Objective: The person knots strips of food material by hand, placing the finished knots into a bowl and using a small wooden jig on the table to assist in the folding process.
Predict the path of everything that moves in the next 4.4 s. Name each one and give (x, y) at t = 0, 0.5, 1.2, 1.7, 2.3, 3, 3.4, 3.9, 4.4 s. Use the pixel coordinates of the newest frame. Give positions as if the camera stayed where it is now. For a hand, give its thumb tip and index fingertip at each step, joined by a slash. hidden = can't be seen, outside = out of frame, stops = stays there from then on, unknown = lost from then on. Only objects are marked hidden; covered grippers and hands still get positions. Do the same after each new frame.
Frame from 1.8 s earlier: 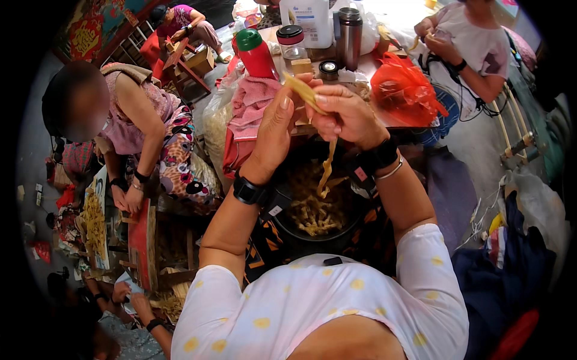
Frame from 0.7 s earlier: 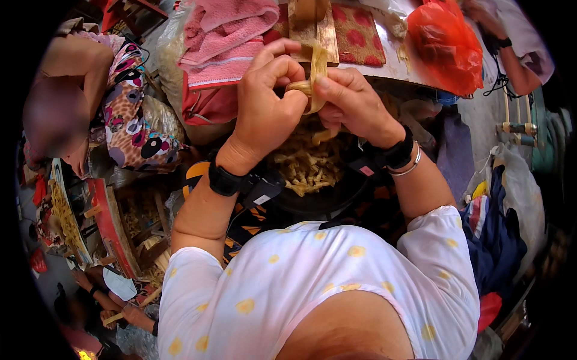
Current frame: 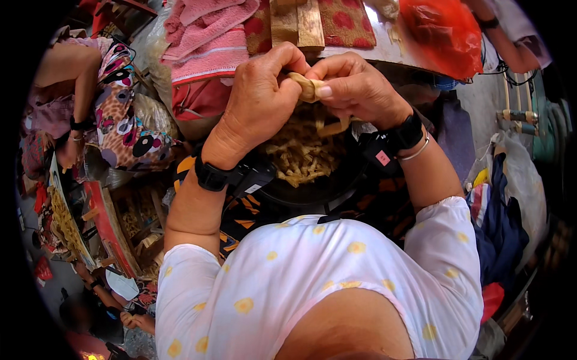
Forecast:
long yellow tofu skin strip: (307, 89) (305, 74) (305, 82) (309, 47) (341, 80) (258, 78) (301, 56) (292, 78) (304, 68)
left hand: (295, 76)/(295, 74) (306, 88)/(294, 81) (295, 74)/(282, 79) (289, 54)/(281, 52) (289, 57)/(277, 50) (182, 23)/(217, 30) (304, 61)/(311, 38) (282, 76)/(286, 72) (280, 57)/(279, 53)
right hand: (319, 87)/(309, 86) (325, 74)/(310, 71) (329, 78)/(326, 80) (328, 42)/(327, 46) (327, 20)/(323, 28) (278, 74)/(273, 95) (296, 71)/(290, 53) (304, 73)/(308, 88) (321, 72)/(304, 77)

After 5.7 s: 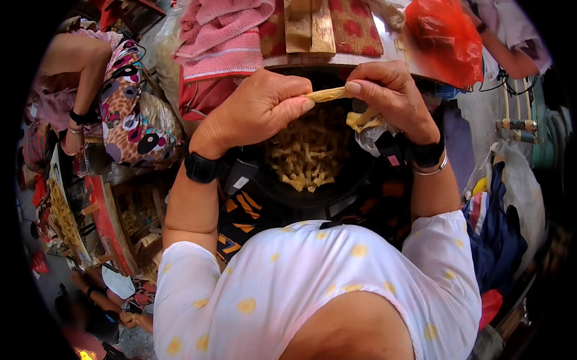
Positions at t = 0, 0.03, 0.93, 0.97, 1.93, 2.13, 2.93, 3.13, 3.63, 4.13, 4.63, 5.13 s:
long yellow tofu skin strip: (328, 94) (329, 89) (320, 95) (317, 92) (317, 54) (319, 88) (310, 76) (310, 77) (318, 77) (321, 95) (309, 25) (295, 59)
left hand: (307, 102)/(298, 103) (307, 102)/(300, 102) (325, 67)/(312, 54) (316, 60)/(313, 56) (304, 80)/(311, 69) (305, 79)/(310, 75) (293, 72)/(289, 65) (314, 94)/(296, 84) (277, 73)/(255, 108) (315, 107)/(306, 99) (293, 30)/(288, 27) (311, 57)/(313, 52)
right hand: (346, 82)/(346, 89) (346, 80)/(347, 88) (308, 53)/(298, 80) (305, 54)/(296, 82) (317, 62)/(317, 81) (327, 77)/(336, 91) (333, 74)/(315, 74) (322, 74)/(311, 76) (357, 77)/(348, 80) (335, 92)/(333, 90) (324, 22)/(326, 24) (303, 57)/(298, 76)

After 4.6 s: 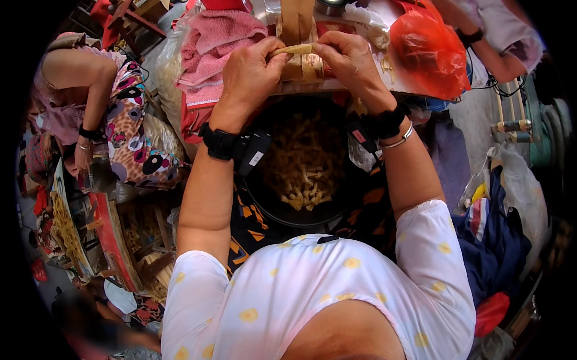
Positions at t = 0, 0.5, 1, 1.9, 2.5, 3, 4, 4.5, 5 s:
long yellow tofu skin strip: (302, 49) (289, 84) (235, 114) (293, 104) (292, 116) (294, 102) (307, 115) (304, 46) hidden
left hand: (287, 54)/(283, 51) (304, 81)/(306, 75) (111, 102)/(163, 78) (286, 122)/(284, 106) (280, 106)/(278, 109) (291, 112)/(287, 101) (304, 122)/(294, 116) (290, 50)/(284, 48) (334, 95)/(331, 85)
right hand: (316, 45)/(318, 47) (296, 82)/(293, 100) (281, 122)/(271, 140) (300, 91)/(301, 118) (298, 114)/(290, 108) (308, 99)/(296, 101) (312, 113)/(312, 115) (322, 42)/(322, 44) (347, 84)/(338, 81)

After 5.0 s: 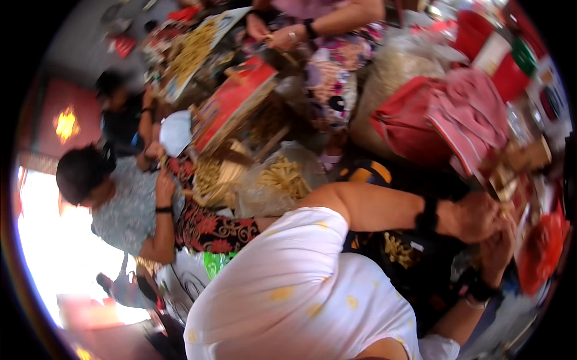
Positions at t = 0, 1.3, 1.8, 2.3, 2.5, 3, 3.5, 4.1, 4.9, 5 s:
long yellow tofu skin strip: hidden hidden (511, 180) (513, 195) (514, 202) (516, 224) (513, 225) (506, 216) (493, 212) (487, 212)
left hand: (502, 223)/(505, 214) (503, 176)/(490, 173) (493, 184)/(488, 182) (489, 221)/(494, 205) (497, 229)/(500, 218) (516, 210)/(517, 203) (514, 211)/(512, 215) (499, 201)/(500, 199) (493, 197)/(477, 197) (488, 195)/(481, 186)
right hand: (504, 220)/(502, 213) (498, 198)/(487, 196) (494, 185)/(487, 184) (502, 197)/(497, 209) (500, 218)/(500, 204) (516, 239)/(518, 221) (517, 243)/(518, 228) (509, 236)/(512, 221) (503, 225)/(499, 224) (496, 223)/(491, 224)

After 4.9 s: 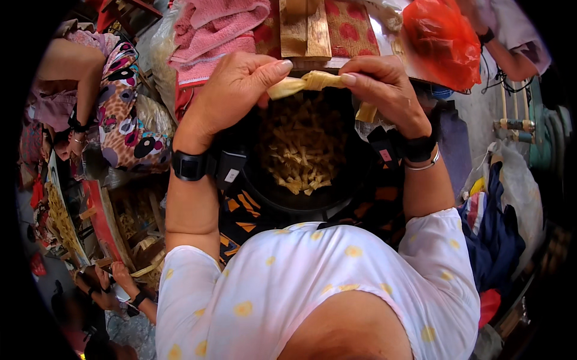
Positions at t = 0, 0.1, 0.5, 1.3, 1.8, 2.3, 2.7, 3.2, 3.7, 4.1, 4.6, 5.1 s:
long yellow tofu skin strip: (317, 81) (316, 86) (318, 79) (315, 44) (270, 76) (310, 56) (308, 97) (312, 68) (307, 65) (307, 65) (312, 91) (305, 22)
left hand: (293, 73)/(282, 91) (294, 73)/(282, 74) (305, 97)/(296, 95) (293, 78)/(284, 66) (177, 26)/(220, 33) (306, 60)/(314, 39) (295, 86)/(299, 85) (288, 68)/(283, 62) (319, 83)/(305, 88) (267, 57)/(263, 90) (314, 96)/(308, 82) (291, 28)/(287, 25)
right hand: (347, 77)/(344, 80) (338, 83)/(337, 88) (338, 74)/(338, 75) (323, 39)/(320, 55) (285, 83)/(289, 89) (302, 75)/(304, 73) (321, 83)/(324, 103) (334, 67)/(314, 57) (320, 71)/(309, 68) (340, 76)/(331, 76) (325, 90)/(326, 88) (325, 20)/(325, 24)

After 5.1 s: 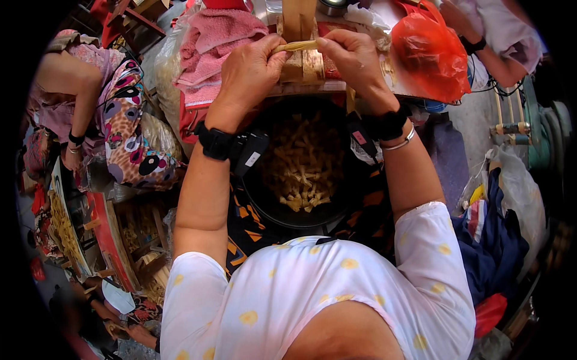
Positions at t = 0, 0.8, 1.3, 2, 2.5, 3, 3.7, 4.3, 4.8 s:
long yellow tofu skin strip: (300, 46) (255, 102) (311, 68) (296, 112) (298, 83) (312, 93) (320, 55) (277, 110) (294, 98)
left hand: (288, 52)/(283, 49) (160, 61)/(205, 57) (299, 91)/(305, 69) (280, 90)/(281, 87) (299, 96)/(289, 102) (293, 96)/(284, 93) (292, 51)/(285, 48) (246, 78)/(277, 87) (281, 99)/(287, 66)
right hand: (318, 43)/(319, 47) (276, 115)/(280, 120) (303, 87)/(296, 90) (310, 96)/(303, 101) (310, 83)/(298, 85) (329, 91)/(328, 93) (325, 42)/(328, 46) (287, 96)/(278, 121) (297, 110)/(284, 91)

